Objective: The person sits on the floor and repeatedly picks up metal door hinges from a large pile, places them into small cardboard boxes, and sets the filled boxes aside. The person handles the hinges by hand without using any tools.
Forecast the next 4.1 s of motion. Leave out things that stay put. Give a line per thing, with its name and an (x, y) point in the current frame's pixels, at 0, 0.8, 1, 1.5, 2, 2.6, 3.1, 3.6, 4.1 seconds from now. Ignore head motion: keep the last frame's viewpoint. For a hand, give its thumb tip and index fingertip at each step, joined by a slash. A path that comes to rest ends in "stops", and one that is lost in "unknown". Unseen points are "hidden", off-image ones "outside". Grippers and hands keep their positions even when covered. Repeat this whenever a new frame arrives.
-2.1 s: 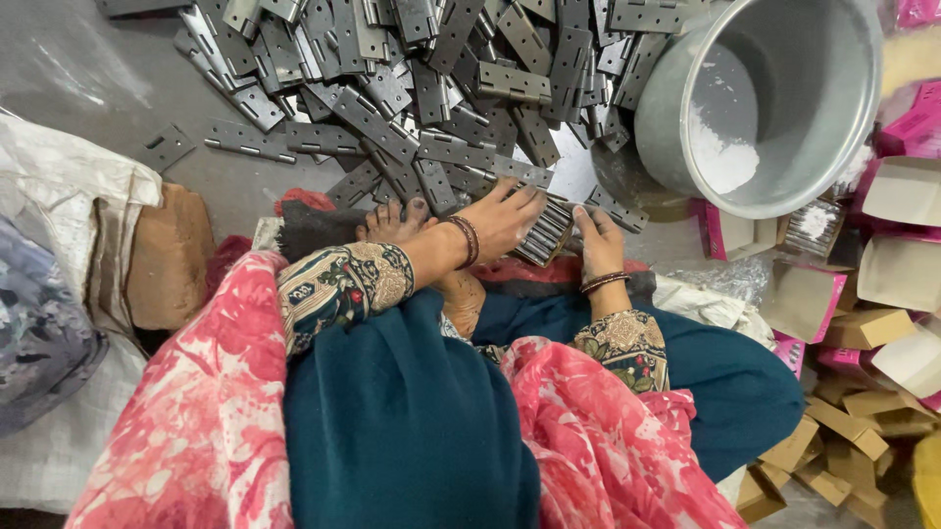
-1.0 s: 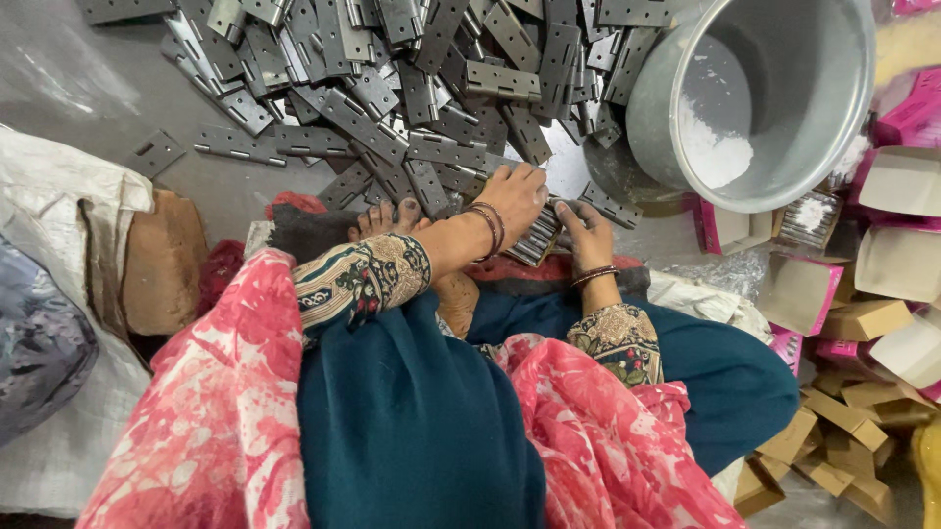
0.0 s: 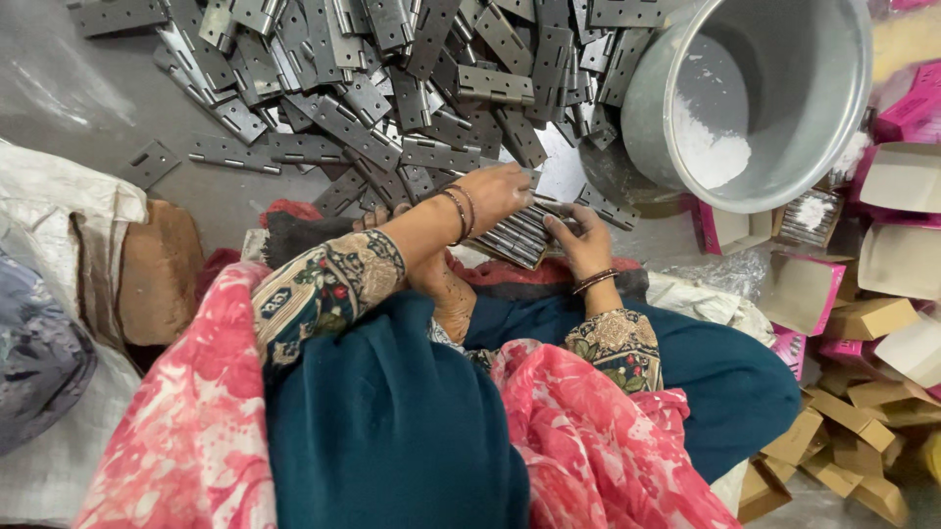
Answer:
small brown cardboard box of hinges: (516, 235) (490, 231) (493, 231) (504, 230) (514, 237) stops
steel door hinge: (547, 206) (497, 194) (502, 197) (515, 206) (612, 225) (579, 238) (575, 243) stops
left hand: (505, 206)/(520, 203) (477, 212)/(491, 181) (477, 215)/(493, 179) (478, 215)/(495, 182) (492, 226)/(513, 203) (502, 268)/(518, 214) (508, 239)/(509, 223) (518, 230)/(519, 206) (503, 244)/(514, 217)
right hand: (550, 220)/(555, 209) (502, 219)/(482, 191) (503, 215)/(485, 193) (536, 226)/(541, 208) (621, 232)/(634, 219) (584, 257)/(596, 223) (573, 258)/(593, 241) (579, 257)/(588, 235) (567, 260)/(585, 238)

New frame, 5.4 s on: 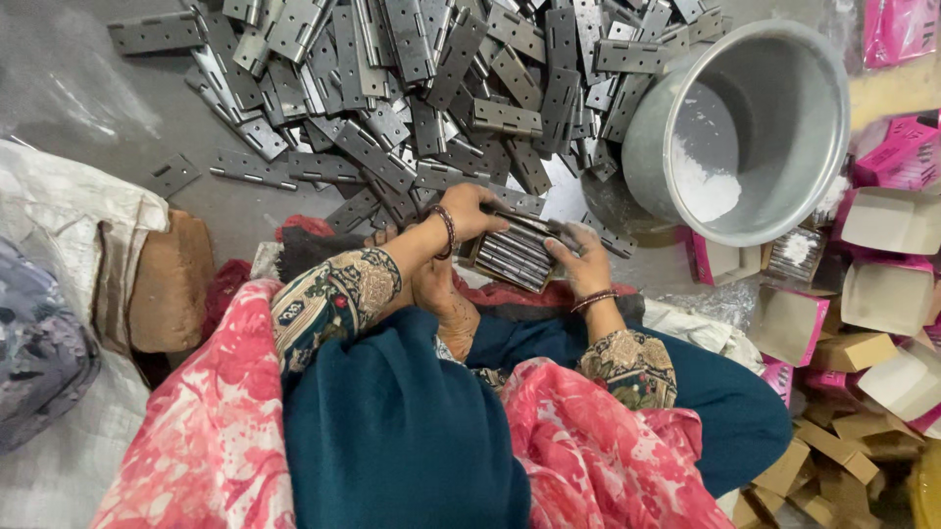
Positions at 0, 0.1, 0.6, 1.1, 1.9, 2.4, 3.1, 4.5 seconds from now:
right hand: (551, 242)/(561, 225) (549, 241)/(552, 228) (601, 248)/(617, 222) (605, 246)/(617, 234) (501, 293)/(538, 242) (505, 289)/(537, 243) (566, 264)/(560, 243) (491, 263)/(521, 189)

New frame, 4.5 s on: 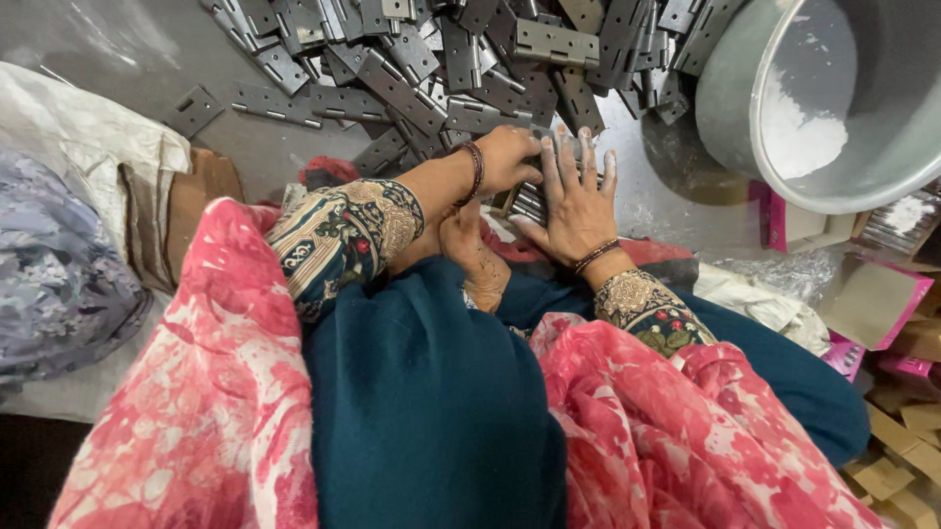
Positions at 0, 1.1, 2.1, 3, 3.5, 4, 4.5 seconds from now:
small brown cardboard box of hinges: (535, 200) (618, 215) (618, 215) (618, 215) (618, 215) hidden hidden
small brown cardboard box: hidden hidden outside (731, 187) (584, 193) (580, 192) (593, 192)
steel door hinge: hidden hidden hidden hidden (675, 137) (645, 169) (656, 179)
left hand: (538, 181)/(539, 152) (521, 150)/(536, 137) (509, 190)/(535, 185) (560, 156)/(589, 139) (567, 226)/(586, 198) (545, 226)/(555, 214) (548, 225)/(567, 209)
right hand: (512, 221)/(551, 139) (883, 296)/(893, 286) (901, 265)/outside (663, 251)/(679, 229) (663, 146)/(672, 135) (658, 167)/(675, 157) (661, 183)/(659, 188)

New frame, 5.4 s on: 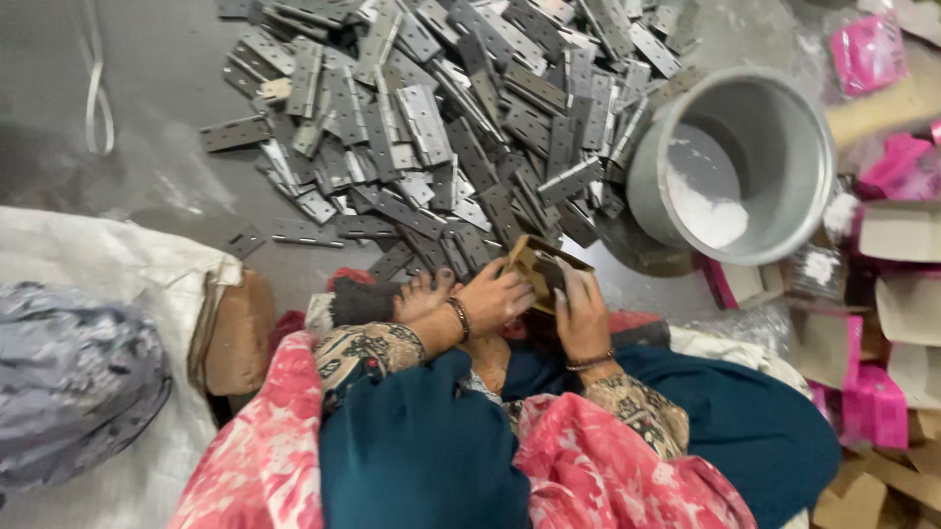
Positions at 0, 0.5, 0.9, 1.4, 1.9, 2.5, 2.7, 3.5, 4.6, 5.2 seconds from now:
small brown cardboard box: (547, 275) (547, 268) (549, 270) (534, 277) (533, 275) (534, 281) (537, 280) (537, 275) (533, 281) (528, 278)
steel door hinge: hidden hidden hidden (584, 195) (625, 234) (556, 266) (537, 309) hidden hidden hidden
steel door hinge: (570, 181) (570, 181) (570, 181) (570, 181) (570, 181) (570, 181) (563, 183) (528, 283) hidden hidden
steel door hinge: hidden hidden (550, 145) (550, 145) (550, 145) (550, 145) (550, 145) (550, 145) (579, 190) (535, 283)
right hand: (561, 291)/(563, 262) (552, 294)/(549, 274) (547, 307)/(538, 284) (571, 229)/(579, 203) (625, 253)/(627, 241) (565, 273)/(559, 262) (580, 201)/(561, 172) (544, 297)/(535, 279) (570, 197)/(576, 178) (551, 287)/(542, 279)

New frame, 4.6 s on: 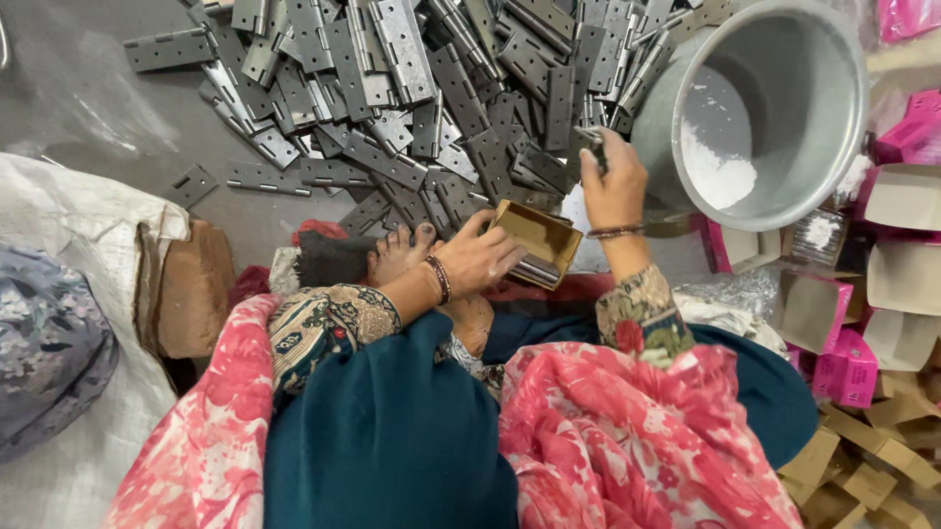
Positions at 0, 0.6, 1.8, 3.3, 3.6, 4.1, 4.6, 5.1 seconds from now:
steel door hinge: (591, 144) (531, 245) hidden hidden hidden hidden hidden hidden
steel door hinge: (559, 107) (559, 107) (531, 242) hidden hidden hidden hidden hidden
steel door hinge: (543, 166) (543, 166) (543, 166) (543, 166) (538, 172) (602, 214) (543, 228) (528, 229)
right hand: (583, 152)/(592, 131) (549, 251)/(539, 241) (547, 254)/(536, 239) (588, 208)/(575, 203) (552, 189)/(559, 170) (599, 241)/(599, 233) (563, 257)/(560, 247) (550, 261)/(551, 261)

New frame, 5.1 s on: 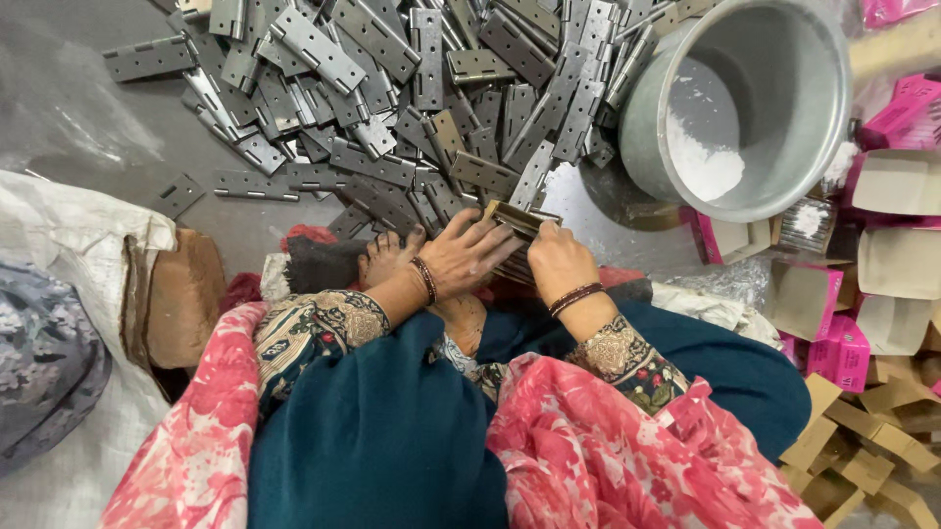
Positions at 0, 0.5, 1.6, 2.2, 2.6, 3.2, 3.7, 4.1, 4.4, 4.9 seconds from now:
small brown cardboard box: (520, 242) (523, 249) (529, 250) (527, 249) (516, 248) (530, 250) (526, 249) (509, 245) (502, 247) (514, 247)
steel door hinge: hidden (552, 185) (557, 187) (588, 223) (515, 224) hidden hidden hidden hidden hidden
steel door hinge: hidden hidden (539, 148) (539, 148) (539, 148) (534, 151) (546, 151) (520, 217) (510, 216) hidden
left hand: (492, 267)/(520, 238) (498, 264)/(528, 230) (503, 256)/(524, 223) (497, 262)/(524, 224) (491, 262)/(512, 231) (510, 255)/(539, 225) (502, 258)/(538, 228) (484, 215)/(489, 186) (494, 212)/(495, 191) (503, 215)/(502, 197)
right hand: (544, 254)/(545, 254) (538, 187)/(564, 183) (547, 205)/(566, 184) (595, 239)/(601, 227) (538, 241)/(535, 234) (561, 162)/(541, 138) (568, 154)/(565, 144) (542, 244)/(546, 228) (526, 238)/(529, 222) (575, 154)/(595, 123)

